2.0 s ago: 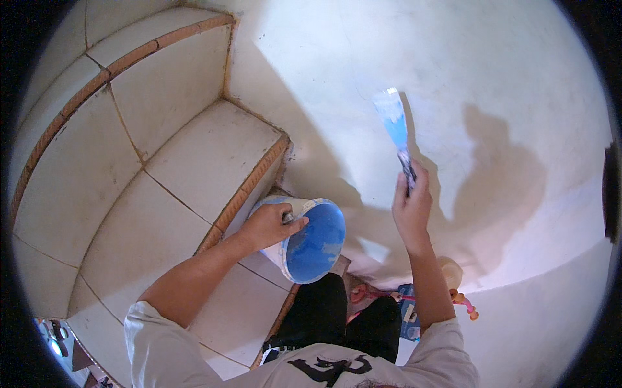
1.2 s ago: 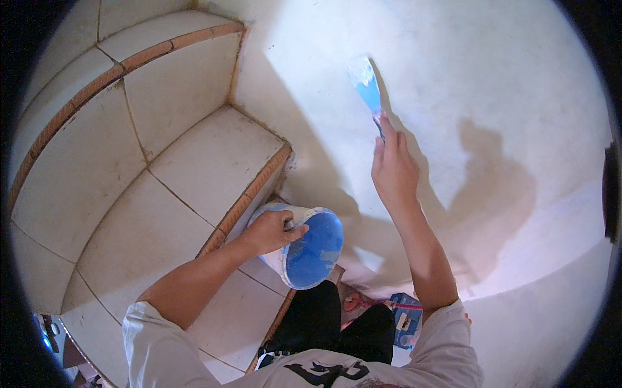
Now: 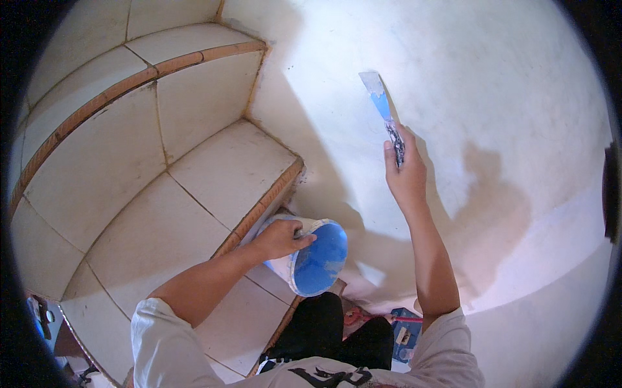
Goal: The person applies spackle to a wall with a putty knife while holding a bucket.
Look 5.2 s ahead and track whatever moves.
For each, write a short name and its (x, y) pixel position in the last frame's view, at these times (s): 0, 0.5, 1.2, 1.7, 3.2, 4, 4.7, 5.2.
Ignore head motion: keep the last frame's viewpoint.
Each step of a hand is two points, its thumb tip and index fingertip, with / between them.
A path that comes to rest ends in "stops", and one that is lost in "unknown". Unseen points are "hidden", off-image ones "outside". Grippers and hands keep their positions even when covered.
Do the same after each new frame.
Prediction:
blue putty knife: (386, 114) (372, 95) (335, 9) (347, 20) hidden (312, 262) (305, 265) (330, 268)
blue spackle bucket: (306, 255) (306, 255) (306, 253) (304, 255) (310, 255) (313, 244) (308, 244) (305, 246)
right hand: (392, 140)/(398, 126) (380, 117)/(376, 125) (347, 18)/(356, 19) (358, 28)/(368, 32) (425, 198)/(420, 192) (321, 268)/(325, 269) (306, 267)/(312, 268) (340, 284)/(346, 278)

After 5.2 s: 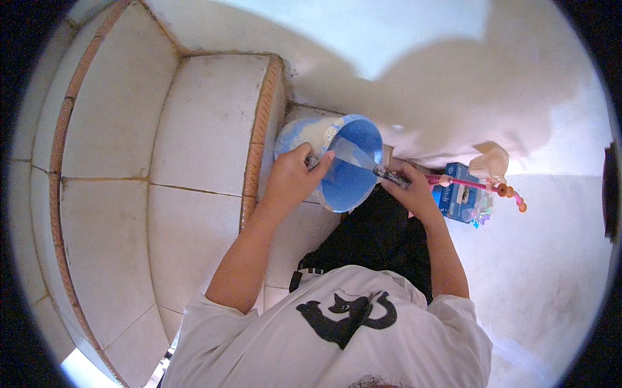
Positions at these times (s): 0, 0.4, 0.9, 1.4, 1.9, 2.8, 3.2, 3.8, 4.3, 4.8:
blue putty knife: (369, 164) (426, 140) outside hidden hidden hidden hidden hidden outside outside
left hand: (336, 157)/(311, 166) (342, 159)/(320, 168) (346, 155)/(328, 162) (349, 155)/(330, 160) stops
right hand: (386, 182)/(390, 171) (440, 167)/(441, 157) outside outside outside unknown

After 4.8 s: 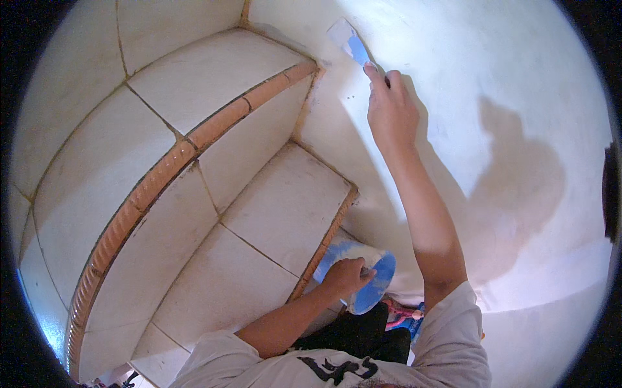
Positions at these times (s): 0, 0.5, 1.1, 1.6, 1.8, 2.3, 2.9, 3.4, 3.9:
blue putty knife: (362, 56) (375, 62) (371, 45) (396, 40) (415, 42) (406, 44) (405, 70) (394, 73) (438, 270)
right hand: (377, 89)/(371, 69) (391, 91)/(386, 77) (386, 67)/(388, 59) (413, 64)/(412, 60) (431, 64)/(429, 64) (421, 68)/(420, 69) (414, 92)/(416, 91) (408, 99)/(411, 95) (449, 280)/(447, 273)

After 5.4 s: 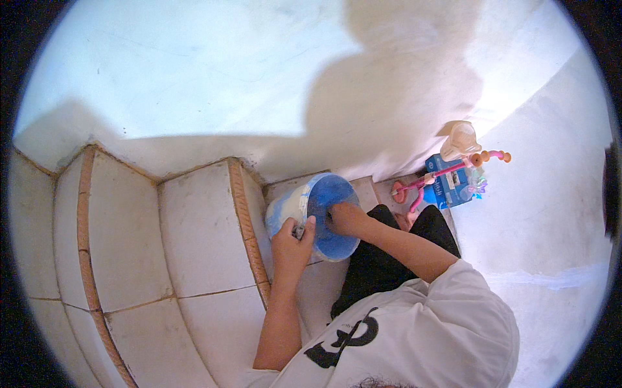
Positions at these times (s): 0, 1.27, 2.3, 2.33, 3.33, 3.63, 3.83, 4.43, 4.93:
blue putty knife: (328, 217) (366, 186) (105, 124) (105, 123) (115, 100) (100, 124) (110, 110) stops
left hand: (313, 218)/(299, 234) (318, 220)/(306, 235) (326, 211)/(316, 220) (326, 211)/(316, 220) (327, 211)/(316, 221) (328, 209)/(317, 220) stops
right hand: (329, 222)/(334, 219) (385, 188)/(379, 186) (116, 116)/(129, 123) (116, 116)/(129, 123) (128, 91)/(145, 106) (109, 112)/(131, 123) (121, 100)/(144, 110) (122, 104)/(148, 113) (116, 106)/(143, 110)

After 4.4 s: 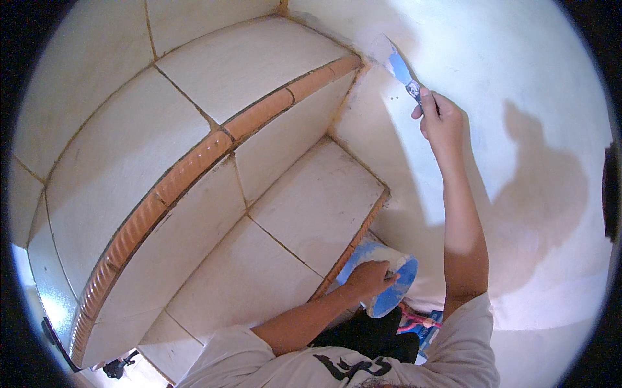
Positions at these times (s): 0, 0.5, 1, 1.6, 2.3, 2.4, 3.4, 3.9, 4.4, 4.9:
blue putty knife: (405, 77) (402, 71) (405, 75) (423, 77) (445, 53) (453, 52) (391, 27) (370, 26) (405, 14) (455, 10)
right hand: (422, 86)/(417, 111) (418, 80)/(415, 103) (422, 87)/(417, 107) (445, 91)/(438, 113) (463, 71)/(458, 84) (467, 69)/(464, 82) (413, 22)/(420, 21) (387, 17)/(404, 13) (427, 4)/(443, 3) (483, 2)/(491, 1)

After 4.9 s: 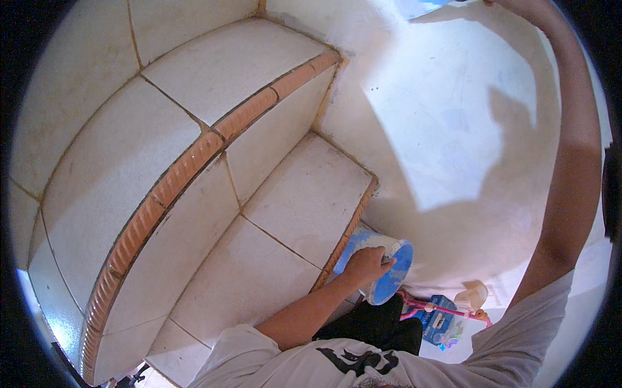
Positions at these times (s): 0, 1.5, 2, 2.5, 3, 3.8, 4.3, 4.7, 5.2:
blue putty knife: (432, 3) (441, 15) (402, 17) outside outside outside (473, 3) (466, 14) hidden
right hand: outside (464, 14)/(481, 22) (430, 11)/(449, 9) outside/(526, 2) (500, 14)/(501, 23) (485, 32)/(469, 4) (504, 44)/(487, 15) (501, 52)/(483, 25) (480, 5)/outside

